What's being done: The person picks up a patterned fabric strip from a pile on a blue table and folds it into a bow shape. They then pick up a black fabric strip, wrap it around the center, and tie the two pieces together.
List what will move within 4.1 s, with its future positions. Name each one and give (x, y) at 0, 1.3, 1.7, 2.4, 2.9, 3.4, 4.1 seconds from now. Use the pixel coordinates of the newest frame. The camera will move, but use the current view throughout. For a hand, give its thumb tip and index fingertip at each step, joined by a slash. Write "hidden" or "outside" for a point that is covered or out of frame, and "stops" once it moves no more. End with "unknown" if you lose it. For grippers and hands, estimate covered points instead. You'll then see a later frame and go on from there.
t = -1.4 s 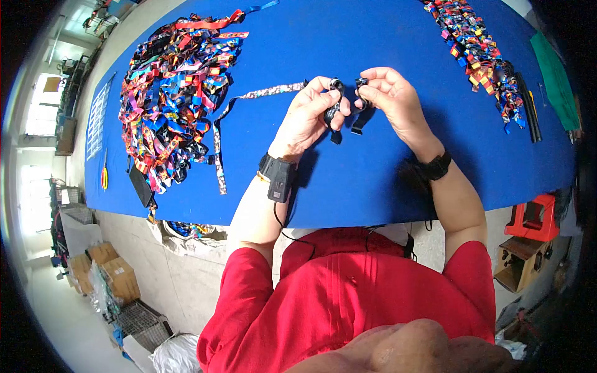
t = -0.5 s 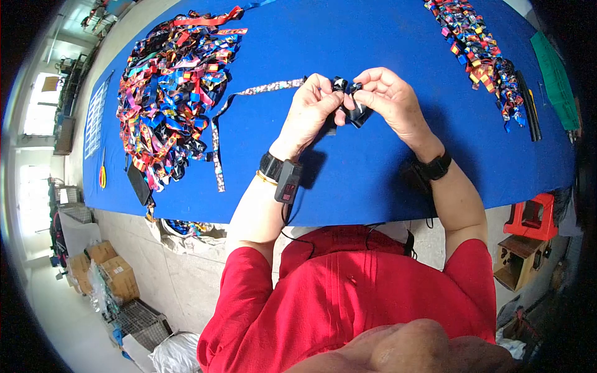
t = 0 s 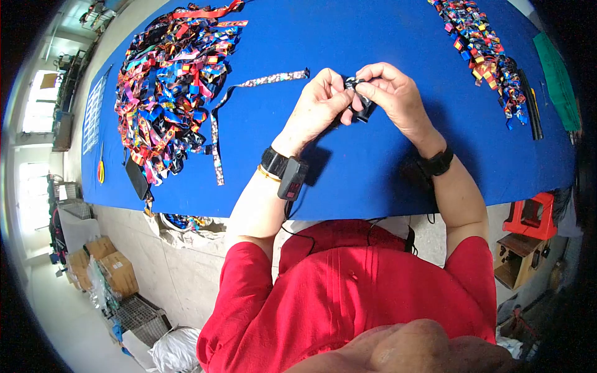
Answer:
left hand: (352, 90)/(341, 92) (347, 83)/(349, 77) (353, 89)/(355, 83) (360, 97)/(356, 93) (356, 88)/(353, 85) (348, 84)/(345, 85) (354, 94)/(342, 93)
right hand: (362, 86)/(359, 79) (365, 83)/(364, 72) (363, 86)/(363, 72) (369, 79)/(365, 83) (365, 88)/(367, 86) (361, 97)/(368, 95) (364, 102)/(365, 92)

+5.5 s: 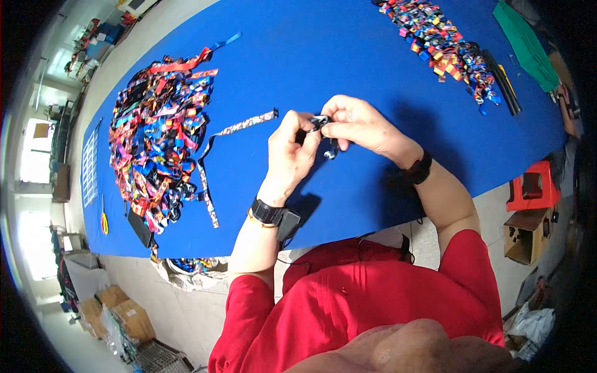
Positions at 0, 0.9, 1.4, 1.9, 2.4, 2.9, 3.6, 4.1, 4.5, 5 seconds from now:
black and white patterned fabric strip: (321, 125) (322, 125) (320, 129) (318, 134) (317, 130) (322, 133) (333, 135) (330, 118) (325, 112) (320, 113)
left hand: (316, 128)/(308, 129) (321, 133)/(308, 131) (310, 137)/(302, 133) (315, 144)/(302, 138) (305, 138)/(299, 135) (313, 137)/(302, 133) (319, 142)/(314, 139) (320, 140)/(317, 138) (315, 128)/(309, 124) (311, 124)/(316, 116)
right hand: (326, 130)/(322, 121) (327, 132)/(332, 133) (324, 135)/(329, 137) (323, 137)/(326, 136) (322, 132)/(324, 135) (322, 115)/(320, 129) (329, 121)/(332, 127) (340, 98)/(338, 103) (335, 94)/(332, 95) (330, 102)/(332, 102)

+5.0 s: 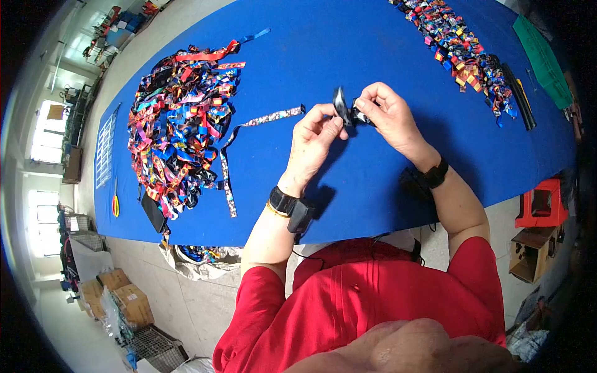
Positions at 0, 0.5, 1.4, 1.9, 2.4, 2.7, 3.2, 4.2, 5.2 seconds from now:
black and white patterned fabric strip: (349, 112) (352, 124) (351, 132) (356, 132) (357, 138) (358, 132) (350, 118) stops
left hand: (340, 121)/(345, 114) (341, 118)/(345, 112) (349, 125)/(350, 127) (352, 133)/(349, 138) (353, 134)/(348, 140) (353, 132)/(348, 137) (339, 121)/(341, 110) (337, 120)/(323, 105) (341, 119)/(347, 123)
right hand: (359, 102)/(361, 102) (355, 107)/(360, 107) (356, 119)/(354, 118) (358, 115)/(358, 114) (356, 124)/(354, 123) (356, 118)/(353, 121) (356, 113)/(355, 115) (361, 100)/(368, 111) (354, 110)/(353, 117)

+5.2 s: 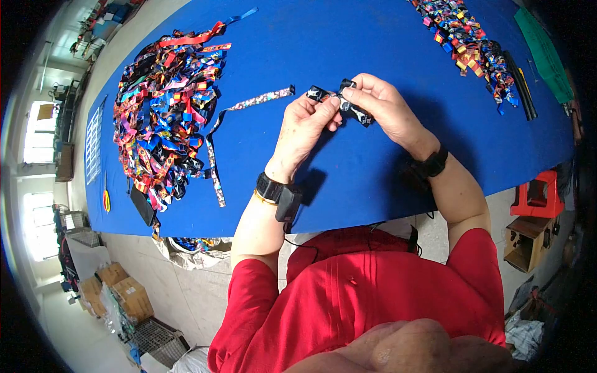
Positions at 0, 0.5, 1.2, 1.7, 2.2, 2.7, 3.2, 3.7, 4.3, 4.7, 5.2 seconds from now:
black and white patterned fabric strip: (341, 100) (343, 102) (334, 97) (339, 99) (346, 89) (335, 101) (339, 102) (350, 116) (354, 117) (343, 107) (342, 106)
left hand: (335, 100)/(340, 105) (340, 104)/(342, 107) (330, 99)/(336, 101) (331, 98)/(338, 103) (316, 90)/(315, 90) (327, 96)/(337, 99) (330, 97)/(341, 98) (346, 109)/(353, 110) (352, 118)/(356, 117) (342, 108)/(345, 105) (340, 108)/(342, 106)
right hand: (348, 90)/(348, 98) (350, 86)/(354, 97) (344, 103)/(342, 101) (347, 99)/(343, 97) (352, 89)/(353, 91) (350, 91)/(338, 94) (351, 90)/(346, 90) (349, 95)/(345, 98) (350, 95)/(348, 102) (351, 90)/(349, 92) (352, 98)/(351, 100)

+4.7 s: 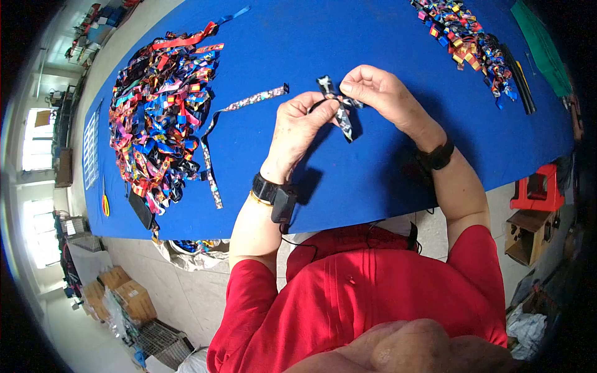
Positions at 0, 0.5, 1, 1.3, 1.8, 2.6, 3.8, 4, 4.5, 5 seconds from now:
black and white patterned fabric strip: (337, 104) (336, 104) (332, 95) (336, 92) (353, 70) (343, 95) (483, 80) (478, 74) (472, 62) (471, 60)
left hand: (336, 106)/(339, 102) (334, 106)/(336, 104) (326, 97)/(323, 89) (324, 95)/(332, 91) (323, 95)/(334, 97) (328, 101)/(328, 101) (334, 104)/(335, 99) stops
right hand: (345, 88)/(343, 89) (345, 96)/(345, 98) (339, 98)/(334, 96) (343, 89)/(339, 89) (360, 66)/(353, 68) (343, 94)/(344, 96) (487, 82)/(486, 81) (483, 74)/(489, 80) (475, 61)/(480, 66) (470, 60)/(476, 61)

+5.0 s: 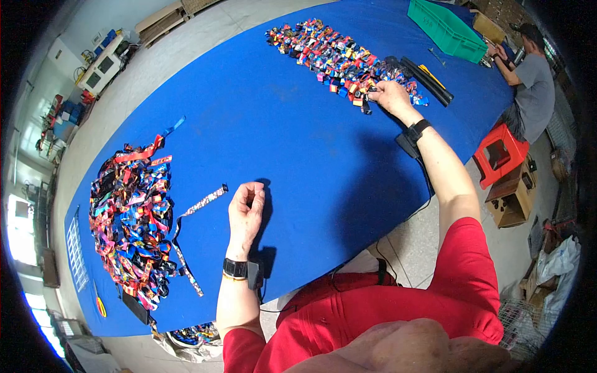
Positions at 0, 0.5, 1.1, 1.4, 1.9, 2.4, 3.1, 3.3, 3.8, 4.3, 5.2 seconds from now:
left hand: (262, 192)/(262, 188) (263, 192)/(262, 188) (262, 192)/(262, 188) (263, 193)/(263, 189) (259, 192)/(259, 188) (256, 191)/(258, 188) (255, 191)/(258, 188) (255, 191)/(257, 188) (255, 191)/(257, 187) (255, 191)/(257, 188) (212, 196)/(206, 195)
right hand: (369, 96)/(376, 94) (371, 93)/(382, 87) (289, 153)/(304, 156) (297, 292)/(301, 269) (387, 247)/(356, 250) (303, 308)/(302, 279) (282, 318)/(305, 273) (284, 319)/(307, 273) (274, 321)/(298, 275) stops

